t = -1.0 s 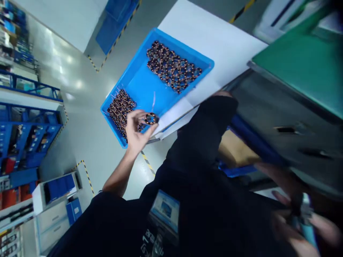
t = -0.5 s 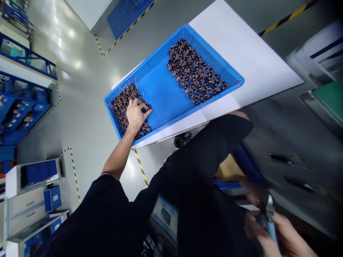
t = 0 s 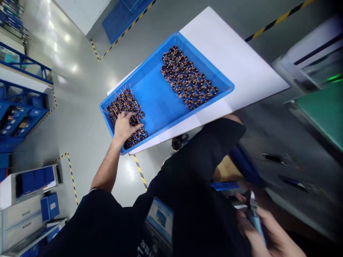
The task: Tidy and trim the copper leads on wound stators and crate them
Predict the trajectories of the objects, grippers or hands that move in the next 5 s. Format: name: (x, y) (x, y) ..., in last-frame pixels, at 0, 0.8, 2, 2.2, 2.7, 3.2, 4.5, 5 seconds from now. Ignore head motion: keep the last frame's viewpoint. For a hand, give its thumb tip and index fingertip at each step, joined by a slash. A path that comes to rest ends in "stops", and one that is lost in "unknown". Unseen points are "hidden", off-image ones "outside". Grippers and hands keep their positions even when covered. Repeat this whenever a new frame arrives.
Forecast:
blue-handled wire cutters: (254, 212) outside outside outside outside outside hidden hidden
copper-wound stator: hidden hidden hidden hidden hidden hidden (120, 102) (147, 120)
right hand: (239, 213)/(236, 200) outside/(262, 237) outside outside outside outside unknown

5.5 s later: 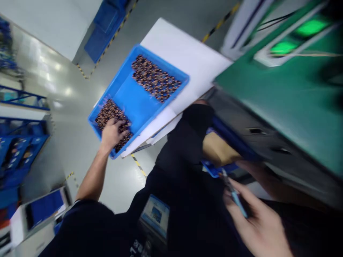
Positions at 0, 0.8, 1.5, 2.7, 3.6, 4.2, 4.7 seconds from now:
blue-handled wire cutters: hidden (251, 225) (317, 246) outside outside hidden outside
left hand: (128, 129)/(124, 123) outside unknown

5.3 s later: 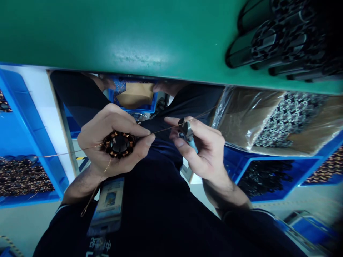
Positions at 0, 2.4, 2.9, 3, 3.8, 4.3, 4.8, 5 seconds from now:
blue-handled wire cutters: (187, 133) hidden hidden hidden (129, 150) (147, 152) (155, 141) (164, 135)
copper-wound stator: (118, 144) (37, 171) (44, 161) (43, 162) hidden hidden hidden hidden
copper-wound stator: outside outside outside outside outside outside hidden (85, 159)
left hand: (156, 136)/(151, 138) (37, 172)/(41, 165) (54, 161)/(46, 157) (54, 161)/(45, 157) outside (32, 23)/outside (97, 137)/(67, 113) (152, 151)/(113, 129)

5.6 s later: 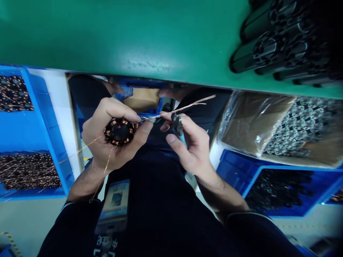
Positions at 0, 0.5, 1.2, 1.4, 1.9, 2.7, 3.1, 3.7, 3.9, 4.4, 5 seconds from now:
copper-wound stator: (119, 132) (118, 131) (121, 133) (121, 132) (119, 132) (66, 156) (57, 178) (33, 166) (59, 153) (60, 167) (60, 167)
left hand: (153, 124)/(141, 123) (160, 127)/(146, 120) (159, 131)/(149, 120) (160, 131)/(148, 121) (158, 131)/(144, 123) (96, 154)/(55, 152) (74, 168)/(62, 172) (51, 177)/(35, 183) (54, 186)/(46, 191) (59, 187)/(56, 190) (57, 192)/(61, 192)
right hand: (166, 137)/(160, 117) (168, 138)/(160, 118) (171, 137)/(163, 118) (172, 136)/(163, 122) (172, 136)/(161, 126) unknown

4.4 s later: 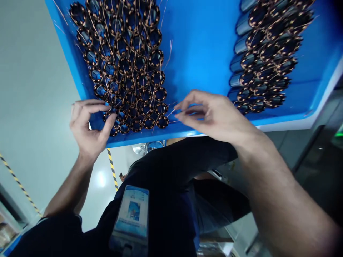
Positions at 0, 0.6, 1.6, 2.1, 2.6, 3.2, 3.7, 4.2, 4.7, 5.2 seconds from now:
left hand: (115, 114)/(108, 109) (107, 112)/(103, 114) outside outside unknown
right hand: (176, 117)/(181, 112) (172, 90)/(164, 82) outside outside unknown

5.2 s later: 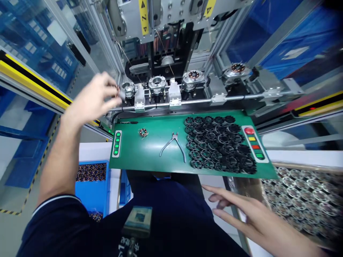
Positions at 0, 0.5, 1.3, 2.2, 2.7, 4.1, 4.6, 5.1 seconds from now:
copper-wound stator: (120, 93) (131, 135) stops
copper-wound stator: (193, 75) (193, 75) (191, 73) (132, 151) (111, 168) (135, 142) stops
copper-wound stator: (237, 69) (237, 69) (230, 65) (233, 68) hidden (144, 143) stops
black unwound stator core: hidden hidden hidden hidden hidden (196, 140) (152, 159) (150, 166)
black unwound stator core: hidden hidden hidden hidden hidden (217, 138) (203, 160) (167, 167)
left hand: (122, 102)/(119, 102) (133, 132)/(131, 126) (192, 82)/(183, 80) (138, 155)/(133, 157) (118, 172)/(119, 173) (202, 141)/(200, 136) (159, 163)/(152, 151) (155, 170)/(152, 161)
right hand: (214, 210)/(201, 185) (271, 155)/(242, 134) (224, 76)/(229, 82) (229, 75)/(235, 80) unknown

